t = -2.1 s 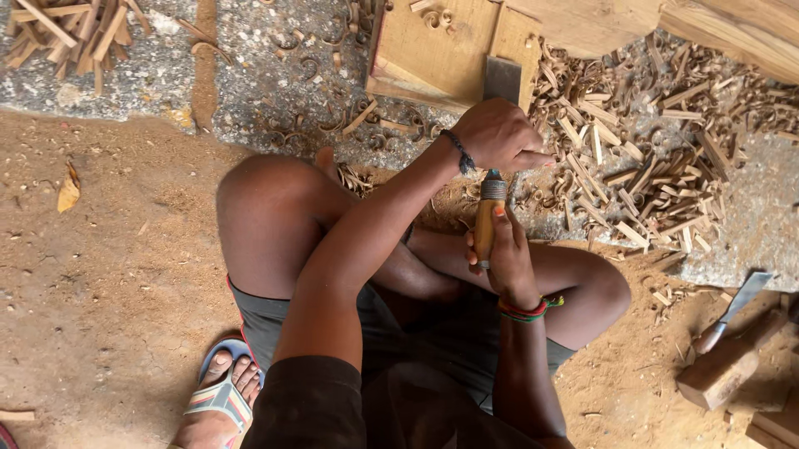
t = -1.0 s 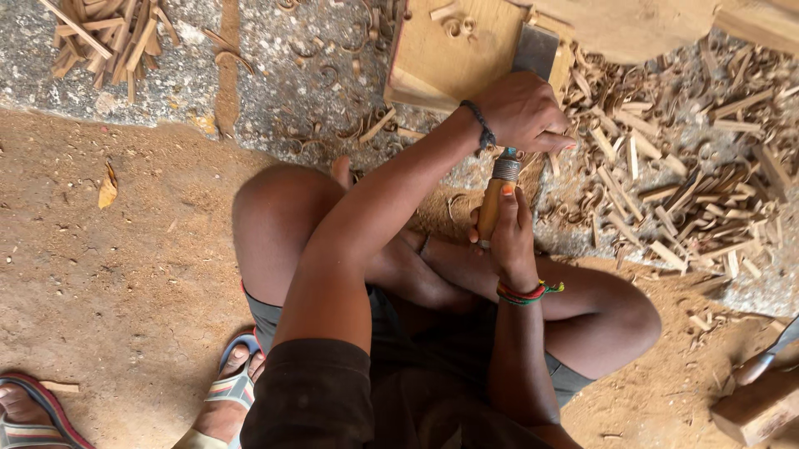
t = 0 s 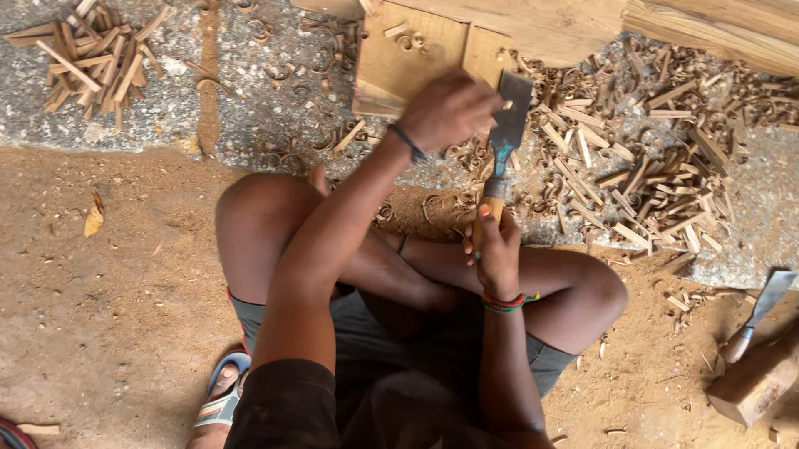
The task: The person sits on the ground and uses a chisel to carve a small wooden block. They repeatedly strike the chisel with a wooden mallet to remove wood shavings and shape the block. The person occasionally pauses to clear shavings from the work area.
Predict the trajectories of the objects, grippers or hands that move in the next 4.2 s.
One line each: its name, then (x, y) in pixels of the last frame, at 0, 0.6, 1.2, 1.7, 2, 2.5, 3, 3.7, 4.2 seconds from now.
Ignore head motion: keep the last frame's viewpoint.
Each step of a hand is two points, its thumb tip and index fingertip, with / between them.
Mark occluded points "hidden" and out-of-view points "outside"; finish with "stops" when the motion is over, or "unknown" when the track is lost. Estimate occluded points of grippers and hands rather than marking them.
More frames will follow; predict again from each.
wide chisel with yellow wooden handle: (501, 168) (493, 186) (485, 188) (479, 187) (479, 184) (470, 178) (465, 171) (476, 140) (473, 129)
thin wooden strip: (468, 45) (455, 44) (454, 30) (454, 30) (454, 30) (454, 30) (454, 30) (454, 30) hidden
left hand: (490, 113)/(484, 112) (461, 93)/(456, 67) (534, 178)/(552, 121) (526, 174)/(489, 168) (524, 167)/(488, 167) (517, 159)/(485, 158) (513, 155)/(478, 153) (530, 129)/(493, 123) (529, 119)/(497, 115)
right hand: (485, 207)/(477, 210) (483, 224)/(475, 225) (498, 221)/(476, 227) (496, 216)/(472, 226) (494, 214)/(472, 224) (481, 206)/(462, 219) (472, 201)/(454, 213) (477, 176)/(460, 186) (482, 169)/(462, 173)

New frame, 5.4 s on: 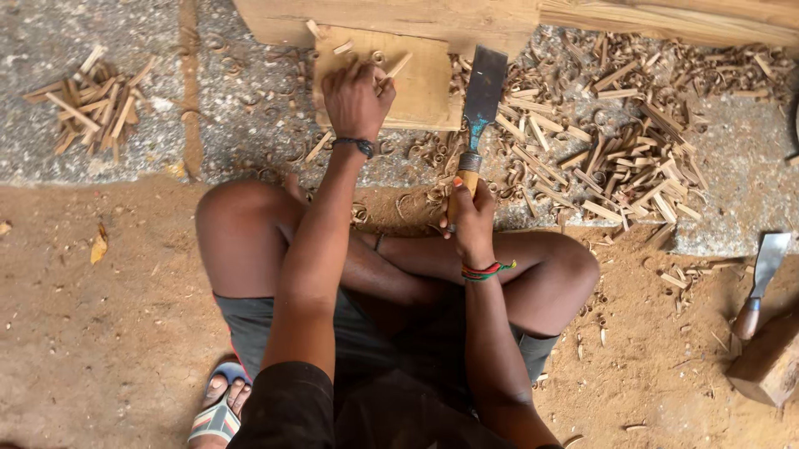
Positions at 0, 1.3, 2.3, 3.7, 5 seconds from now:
wide chisel with yellow wooden handle: (473, 145) (404, 150) (377, 166) (410, 158) (419, 153)
thin wooden strip: (397, 67) hidden hidden (92, 139) (92, 139)
thin wooden strip: hidden hidden hidden (389, 116) (374, 86)
left hand: (389, 79)/(378, 76) (88, 128)/(92, 116) (518, 123)/(522, 119) (390, 110)/(383, 110) (366, 88)/(371, 77)
right hand: (459, 181)/(453, 189) (405, 189)/(406, 194) (378, 220)/(380, 213) (407, 199)/(407, 205) (413, 192)/(413, 197)

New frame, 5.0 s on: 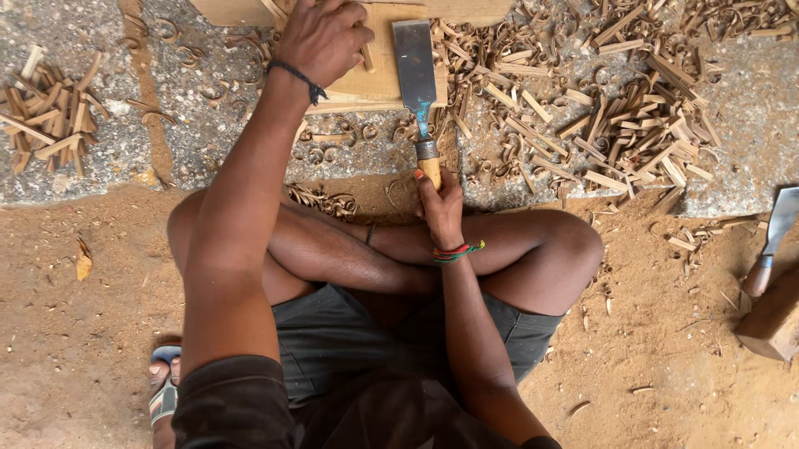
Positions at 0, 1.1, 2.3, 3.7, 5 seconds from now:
wide chisel with yellow wooden handle: (423, 127) (425, 128) (425, 129) (430, 158) (412, 152)
thin wooden strip: (366, 52) (370, 29) (373, 39) (362, 36) (362, 36)
left hand: (357, 55)/(362, 42) (389, 34)/(358, 20) (382, 57)/(359, 27) (485, 145)/(456, 149) (471, 137)/(447, 138)
right hand: (420, 172)/(419, 177) (420, 172)/(421, 179) (425, 177)/(425, 173) (432, 196)/(438, 171) (404, 195)/(421, 168)

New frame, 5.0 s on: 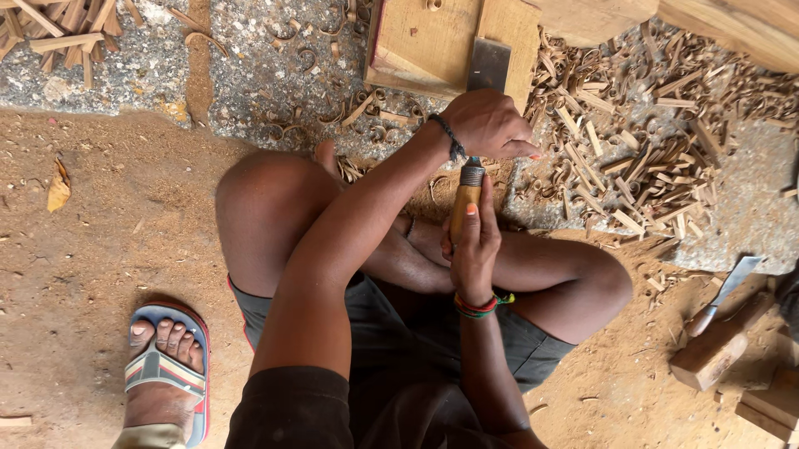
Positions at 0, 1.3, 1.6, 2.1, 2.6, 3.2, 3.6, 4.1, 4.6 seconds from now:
wide chisel with yellow wooden handle: (474, 155) (474, 117) (471, 116) (500, 126) (502, 164) (483, 164) (481, 161) (488, 163) (486, 155)
left hand: (532, 154)/(503, 146) (540, 124)/(503, 110) (533, 121)/(511, 118) (570, 124)/(545, 115) (561, 163)/(531, 155) (541, 155)/(510, 153) (539, 153)/(512, 150) (549, 159)/(517, 154) (544, 147)/(509, 144)
right hand: (475, 206)/(486, 177) (469, 157)/(484, 133) (465, 164)/(482, 141) (518, 171)/(511, 142) (513, 211)/(516, 183) (493, 208)/(497, 179) (492, 206)/(495, 178) (498, 212)/(502, 182) (496, 205)/(499, 177)

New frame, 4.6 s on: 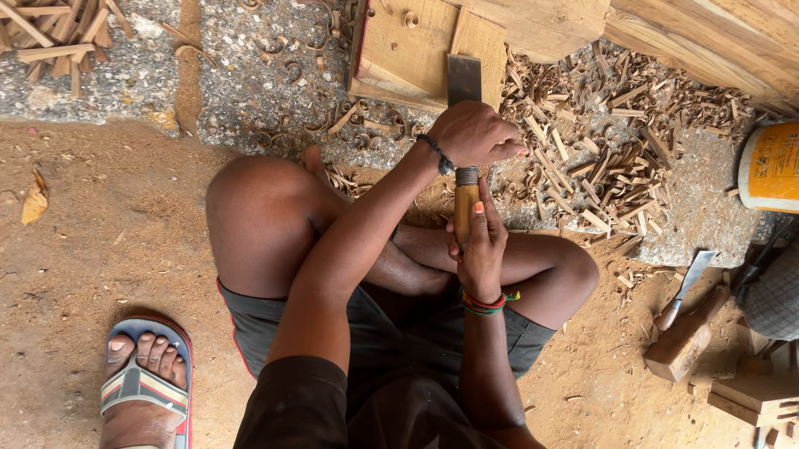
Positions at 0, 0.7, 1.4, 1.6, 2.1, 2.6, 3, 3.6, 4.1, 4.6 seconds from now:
wide chisel with yellow wooden handle: (467, 160) (466, 133) (461, 118) (455, 116) (489, 162) (487, 162) (491, 167) (453, 162) (452, 164) (446, 164)
left hand: (520, 150)/(488, 149) (522, 120)/(489, 118) (519, 105)/(487, 105) (513, 114)/(493, 104) (444, 78)/(441, 34) (436, 69)/(419, 38) (433, 59)/(416, 24) (500, 171)/(495, 148) (497, 166)/(475, 156) (492, 171)/(484, 139)
right hand: (480, 204)/(481, 178) (481, 171)/(480, 148) (468, 150)/(472, 127) (471, 150)/(468, 126) (493, 209)/(499, 185) (490, 210)/(497, 186) (493, 217)/(502, 193) (469, 212)/(468, 187) (469, 209)/(467, 186) (463, 211)/(460, 186)

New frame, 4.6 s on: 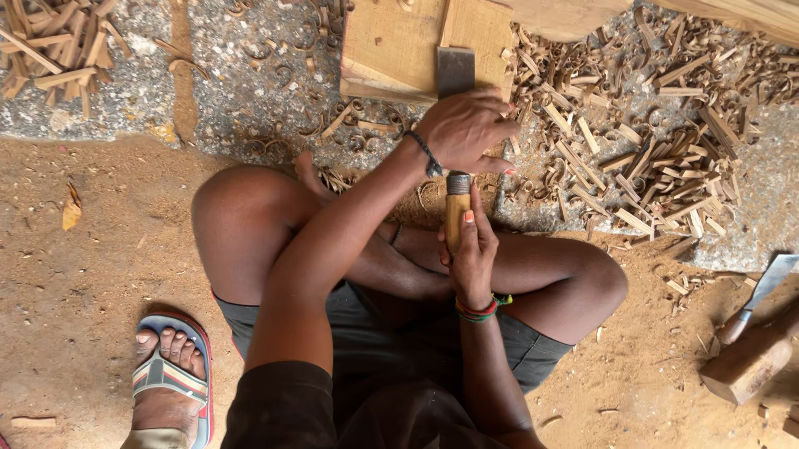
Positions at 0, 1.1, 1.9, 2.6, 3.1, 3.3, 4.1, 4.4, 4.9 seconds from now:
wide chisel with yellow wooden handle: (458, 158) (460, 121) (471, 167) (465, 162) (467, 162) (469, 160) (466, 156) (460, 155) (451, 143)
left hand: (511, 167)/(504, 130) (514, 136)/(557, 61) (523, 175)/(501, 158) (519, 161)/(499, 148) (521, 162)/(498, 151) (524, 162)/(498, 150) (523, 153)/(510, 135) (512, 147)/(508, 131) (506, 137)/(519, 102)
right hand: (470, 212)/(472, 183) (462, 164)/(474, 137) (480, 221)/(484, 192) (475, 215)/(479, 188) (477, 216)/(480, 189) (477, 215)/(482, 189) (479, 211)/(481, 184) (471, 208)/(474, 180) (453, 189)/(463, 163)

